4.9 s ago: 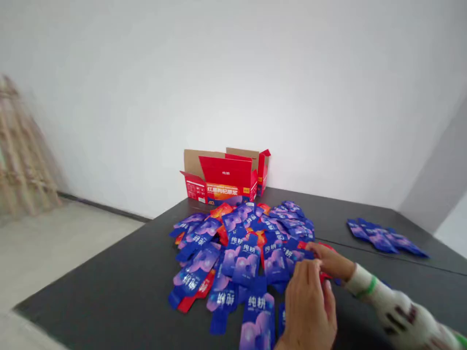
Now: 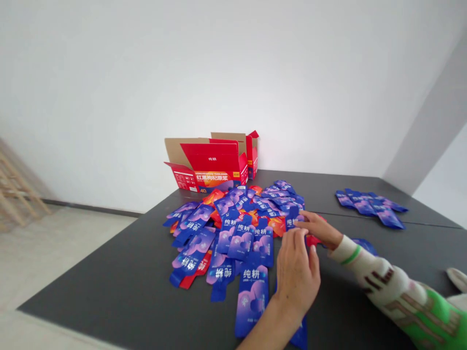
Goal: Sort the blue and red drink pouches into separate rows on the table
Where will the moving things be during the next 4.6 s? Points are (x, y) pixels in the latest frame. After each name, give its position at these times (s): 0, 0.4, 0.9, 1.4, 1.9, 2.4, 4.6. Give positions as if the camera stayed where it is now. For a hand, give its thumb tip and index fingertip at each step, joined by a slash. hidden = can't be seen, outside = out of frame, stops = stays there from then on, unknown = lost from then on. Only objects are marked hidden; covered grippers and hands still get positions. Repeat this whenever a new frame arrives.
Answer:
blue drink pouch: hidden (323, 255) (335, 279) (340, 270) (343, 281) (334, 278) (370, 218)
left hand: (311, 248)/(310, 234) (320, 241)/(324, 239) (330, 249)/(333, 267) (333, 254)/(325, 273) (336, 257)/(326, 275) (326, 250)/(322, 271) (318, 246)/(315, 239)

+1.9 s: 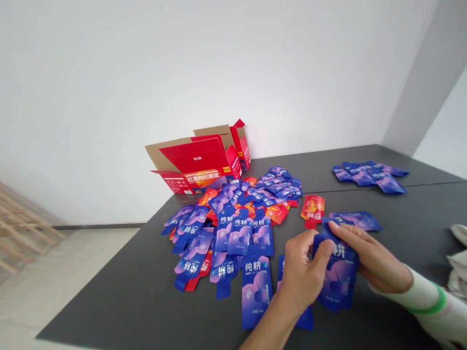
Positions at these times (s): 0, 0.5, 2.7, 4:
blue drink pouch: (336, 266) (325, 267) (369, 189) (370, 193)
blue drink pouch: (261, 236) (261, 236) (261, 236) (291, 218)
left hand: (330, 239)/(322, 259) (319, 234)/(318, 256) (312, 230)/(310, 223) (288, 220)/(269, 209)
right hand: (330, 226)/(321, 233) (331, 236)/(326, 231) (359, 183)/(362, 185) (290, 222)/(281, 206)

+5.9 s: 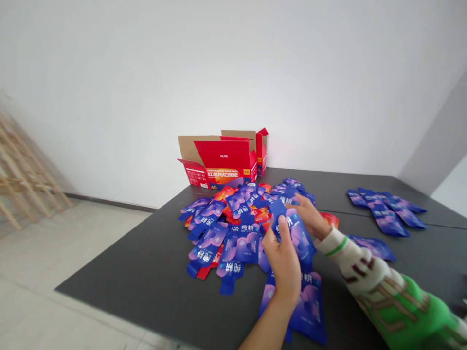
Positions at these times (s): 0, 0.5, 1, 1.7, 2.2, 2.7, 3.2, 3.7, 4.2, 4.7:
blue drink pouch: (294, 238) (299, 227) (299, 230) hidden hidden hidden hidden hidden hidden hidden
blue drink pouch: (291, 202) (322, 249) (323, 251) (332, 262) (346, 248) (370, 220) (374, 220) stops
left hand: (282, 218)/(291, 233) (294, 218)/(299, 233) (307, 223)/(309, 238) (316, 228)/(314, 229) (316, 224)/(311, 226) (320, 227)/(311, 221) (303, 224)/(299, 220) (289, 222)/(284, 216) (290, 223)/(286, 218) (289, 218)/(295, 221)
right hand: (284, 195)/(285, 200) (314, 232)/(315, 238) (317, 235)/(318, 244) (329, 231)/(328, 245) (346, 220)/(334, 227) (368, 209)/(373, 210) (329, 217)/(329, 218) (295, 215)/(300, 208) unknown

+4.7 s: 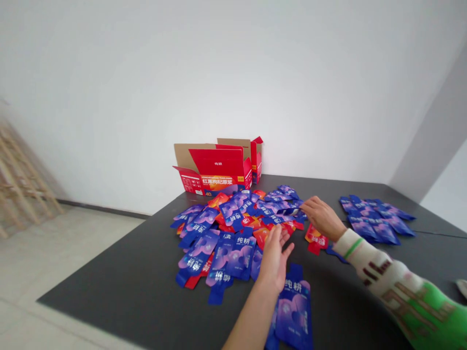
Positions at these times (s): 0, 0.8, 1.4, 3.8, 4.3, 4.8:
blue drink pouch: (296, 209) (307, 230) (349, 231) hidden (413, 235) (413, 235)
blue drink pouch: (300, 218) (321, 263) (313, 250) hidden hidden hidden
left hand: (279, 225)/(285, 227) (311, 237)/(302, 228) (313, 235)/(310, 231) (317, 243)/(312, 236) (282, 226)/(276, 221) (274, 225)/(269, 220)
right hand: (304, 212)/(301, 213) (327, 231)/(318, 228) (353, 220)/(347, 221) unknown

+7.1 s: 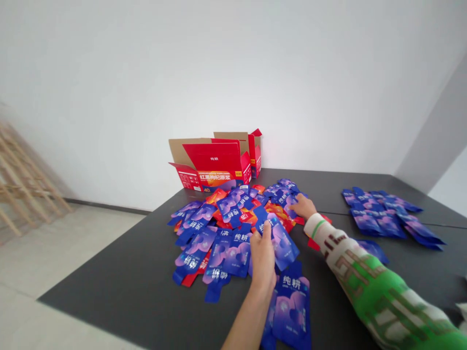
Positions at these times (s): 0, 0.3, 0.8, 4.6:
blue drink pouch: (278, 241) (281, 238) (271, 232) hidden
blue drink pouch: (293, 206) (287, 216) (285, 245) (283, 253)
left hand: (270, 220)/(272, 232) (265, 220)/(274, 223) (287, 223)/(285, 216) (271, 223)/(271, 219)
right hand: (285, 199)/(288, 197) (293, 210)/(298, 216) (293, 245)/(296, 249) (281, 242)/(279, 237)

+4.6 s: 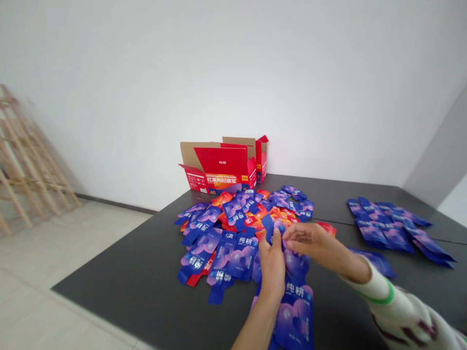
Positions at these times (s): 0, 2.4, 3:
blue drink pouch: (293, 255) (384, 204) (380, 214)
left hand: (277, 228)/(276, 224) (295, 230)/(288, 225) (252, 217)/(251, 214)
right hand: (287, 246)/(284, 242) (375, 199)/(374, 201) (279, 252)/(281, 234)

